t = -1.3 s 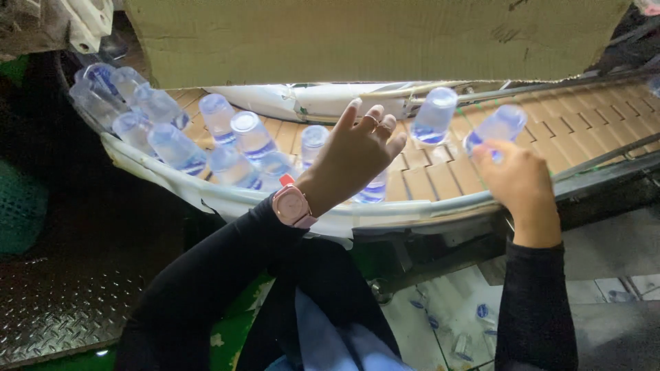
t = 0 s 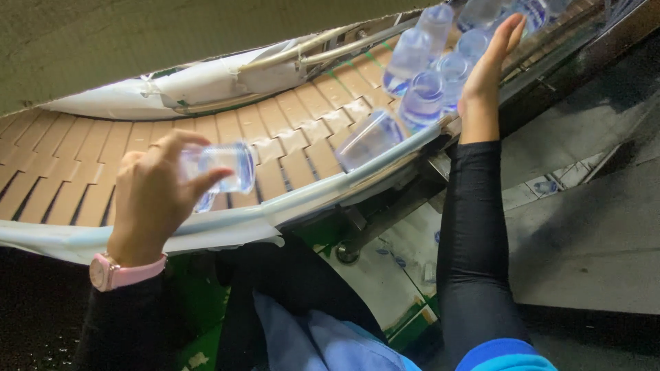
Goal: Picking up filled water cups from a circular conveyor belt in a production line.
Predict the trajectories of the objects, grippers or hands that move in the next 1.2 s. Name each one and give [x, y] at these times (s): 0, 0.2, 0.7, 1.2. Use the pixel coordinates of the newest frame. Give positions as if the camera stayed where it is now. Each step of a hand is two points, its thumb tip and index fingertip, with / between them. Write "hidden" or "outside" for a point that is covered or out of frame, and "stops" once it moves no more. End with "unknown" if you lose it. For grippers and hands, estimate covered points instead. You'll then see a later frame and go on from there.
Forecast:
clear plastic water cup: [219, 168] [171, 138] [142, 156] [145, 152]
clear plastic water cup: [368, 140] [368, 140] [401, 74] [423, 36]
left hand: [230, 173]/[203, 144] [196, 151]/[132, 123] [132, 179]/[156, 148] [183, 171]/[157, 135]
right hand: [516, 30]/[526, 17] [504, 28]/[482, 18] [402, 89]/[432, 53] [432, 49]/[451, 55]

